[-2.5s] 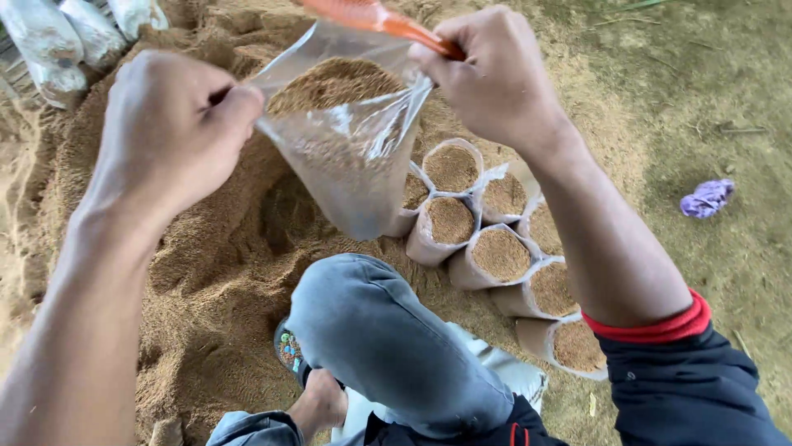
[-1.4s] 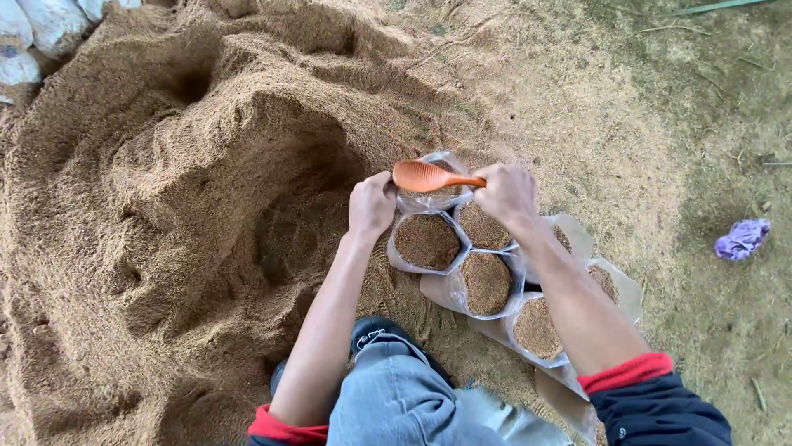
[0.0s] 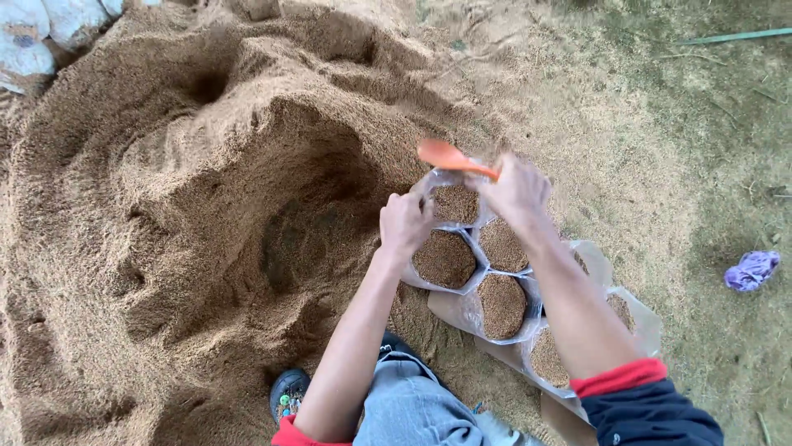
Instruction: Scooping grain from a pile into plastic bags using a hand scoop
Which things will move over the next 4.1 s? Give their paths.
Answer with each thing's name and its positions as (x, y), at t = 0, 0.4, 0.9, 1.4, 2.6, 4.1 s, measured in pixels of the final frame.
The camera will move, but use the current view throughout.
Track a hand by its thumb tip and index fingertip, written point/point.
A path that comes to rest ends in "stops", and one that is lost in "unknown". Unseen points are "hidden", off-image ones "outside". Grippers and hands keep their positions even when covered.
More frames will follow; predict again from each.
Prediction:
orange plastic scoop: (455, 161) (455, 177) (458, 174) (458, 185) (477, 193) (303, 313)
left hand: (429, 201)/(424, 212) (436, 215)/(428, 221) (449, 208)/(425, 221) (437, 217)/(433, 220) (435, 215)/(422, 223) (363, 430)/(346, 392)
right hand: (477, 181)/(491, 181) (494, 200)/(492, 205) (490, 196)/(492, 197) (493, 208)/(495, 218) (505, 212)/(507, 222) (379, 349)/(397, 338)

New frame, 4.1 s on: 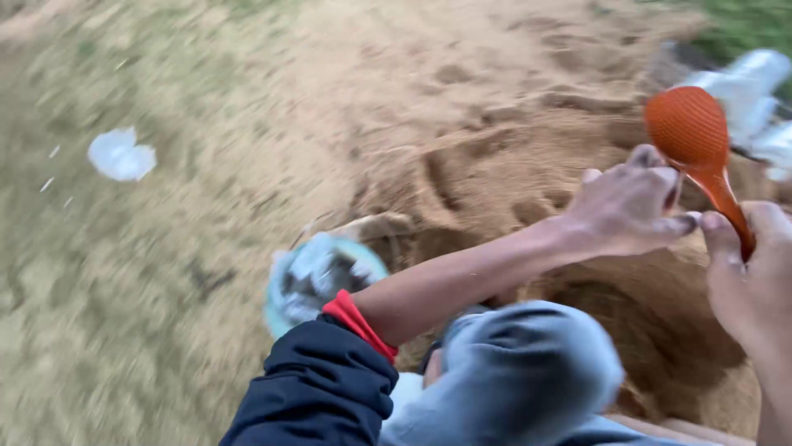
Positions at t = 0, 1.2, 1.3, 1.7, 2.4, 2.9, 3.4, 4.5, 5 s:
orange plastic scoop: (700, 155) (282, 237) (282, 227) (273, 237) (252, 213) (273, 171) (339, 134) (513, 216) (539, 171)
clear plastic grain bag: hidden (252, 253) (267, 254) (282, 277) (294, 263) (292, 232) (352, 179) (471, 175) (474, 178)
left hand: (696, 223)/(667, 213) (269, 265)/(260, 265) (267, 265)/(268, 269) (267, 262)/(260, 281) (290, 273)/(272, 268) (275, 257)/(263, 256) (321, 167)/(310, 178) (450, 169)/(453, 159) (457, 169)/(459, 165)
right hand: (713, 215)/(717, 227) (315, 244)/(322, 242) (315, 238)/(320, 236) (288, 250)/(311, 247) (294, 229)/(304, 231) (317, 192)/(316, 178) (370, 156)/(378, 140) (519, 225)/(514, 227) (554, 181)/(551, 192)

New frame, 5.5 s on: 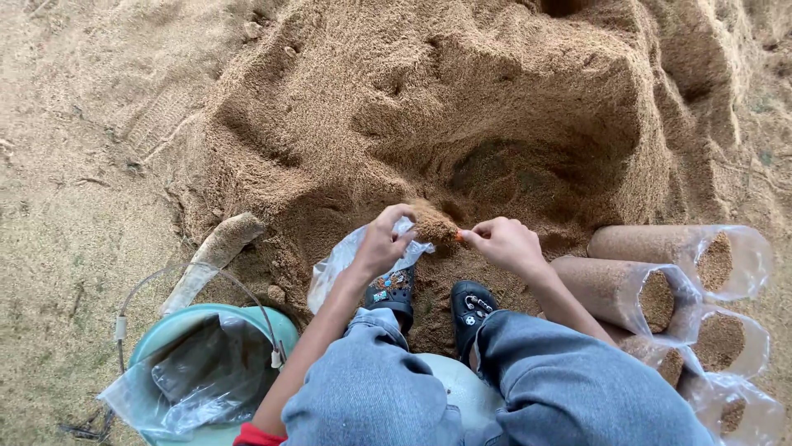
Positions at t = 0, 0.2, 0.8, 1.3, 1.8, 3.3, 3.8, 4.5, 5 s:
orange plastic scoop: (445, 230) (442, 232) (427, 213) (493, 208) (431, 225) (501, 201) (462, 232) (447, 225) (411, 220)
clear plastic grain bag: (353, 258) (349, 258) (399, 247) (401, 247) (404, 264) (408, 239) (400, 241) (400, 238) (387, 243)
left hand: (412, 232)/(416, 221) (405, 228)/(412, 221) (394, 231)/(409, 214) (393, 234)/(405, 210) (396, 237)/(397, 222) (394, 247)/(389, 249) (386, 254)/(390, 256) (399, 244)/(405, 239) (384, 247)/(384, 247)
right hand: (465, 233)/(469, 241) (459, 237)/(464, 241) (465, 225)/(454, 219) (472, 223)/(469, 238) (438, 245)/(448, 251) (503, 227)/(494, 230) (474, 252)/(470, 251) (469, 224)/(471, 239) (458, 221)/(439, 211)

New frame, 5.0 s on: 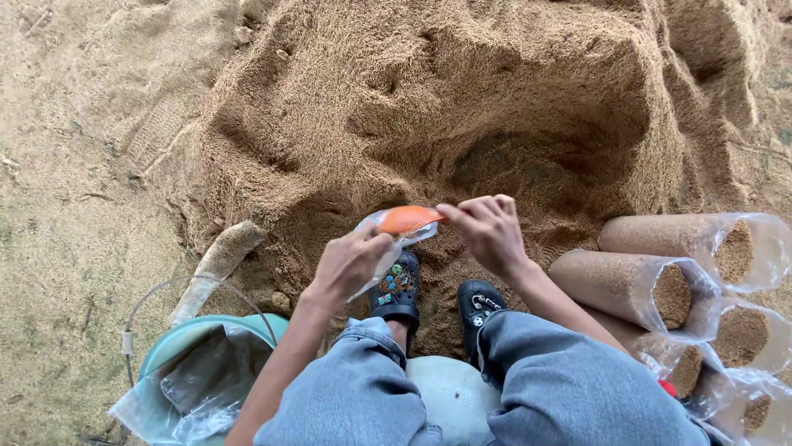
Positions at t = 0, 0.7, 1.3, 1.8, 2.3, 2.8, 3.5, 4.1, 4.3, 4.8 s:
orange plastic scoop: (413, 219) (490, 202) (456, 227) (465, 197) (416, 221) (482, 220) (456, 191) (497, 170) (445, 201) (455, 223)
clear plastic grain bag: (390, 244) (352, 227) (327, 254) (362, 227) (401, 236) (372, 218) (388, 223) (368, 223) stops
left hand: (387, 248)/(387, 248) (349, 239)/(352, 243) (299, 274)/(291, 273) (337, 208)/(336, 223) (372, 205)/(379, 218) (343, 204)/(346, 212) (357, 199)/(359, 210) (330, 205)/(333, 215) stops
right hand: (463, 217)/(442, 209) (500, 231)/(496, 222) (471, 249)/(468, 244) (488, 211)/(489, 215) (457, 229)/(454, 223) (495, 246)/(490, 244) (486, 199)/(485, 209) (517, 208)/(508, 189) (476, 242)/(460, 219) (470, 244)/(465, 237)

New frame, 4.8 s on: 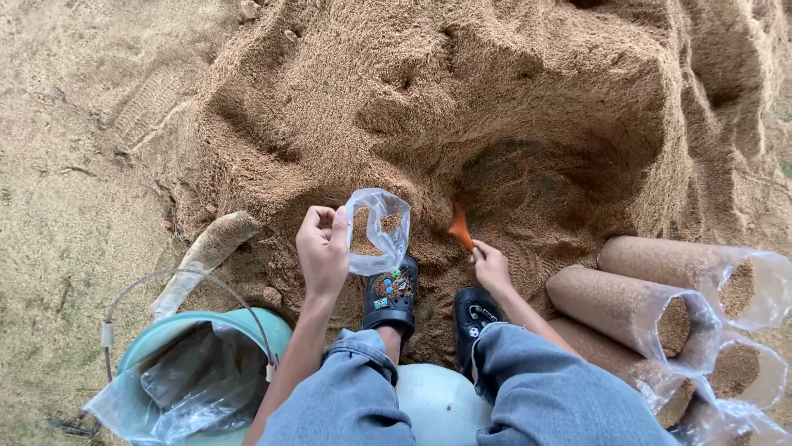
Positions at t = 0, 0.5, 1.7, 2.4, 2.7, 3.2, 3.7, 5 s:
orange plastic scoop: (459, 228) (471, 191) (443, 219) (462, 181) (455, 277) (454, 223) (463, 227) (460, 212)
right hand: (473, 251)/(467, 243) (501, 213)/(494, 213) (465, 233)/(463, 234) (493, 202)/(488, 196) (485, 268)/(474, 265) (489, 225)/(477, 223) (476, 248)/(474, 243) (478, 251)/(470, 232)

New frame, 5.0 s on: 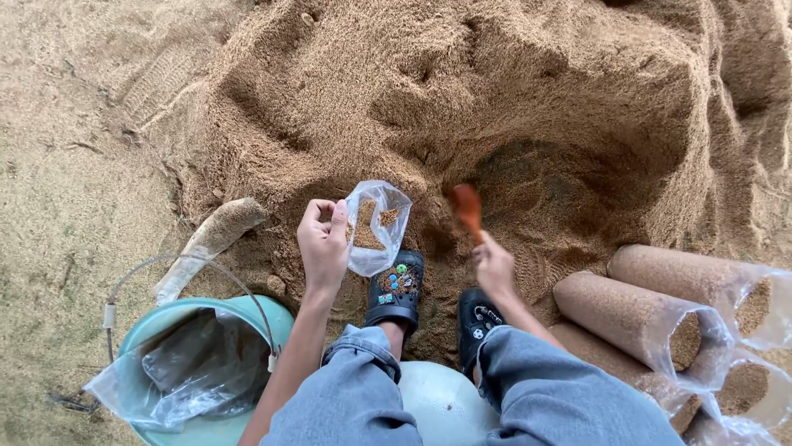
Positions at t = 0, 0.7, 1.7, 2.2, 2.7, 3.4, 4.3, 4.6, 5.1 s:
orange plastic scoop: (469, 212) (445, 236) (413, 213) (484, 178) (436, 235) (424, 195) (450, 226) (400, 250) (396, 247)
clear plastic grain bag: (376, 228) (386, 234) (399, 249) (387, 233) (376, 237) (381, 233) (340, 234) (328, 231) (331, 231)
left hand: (341, 205)/(346, 215) (351, 210)/(355, 219) (376, 215)/(377, 223) (343, 212)/(346, 221) (342, 218)/(347, 228) (333, 214)/(336, 224) (290, 220)/(294, 230) stops
right hand: (485, 252)/(478, 233) (459, 253)/(453, 244) (423, 241)/(427, 230) (493, 214)/(485, 210) (452, 244)/(447, 246) (457, 215)/(449, 208) (482, 229)/(472, 227) (443, 249)/(423, 243) (430, 250)/(420, 242)

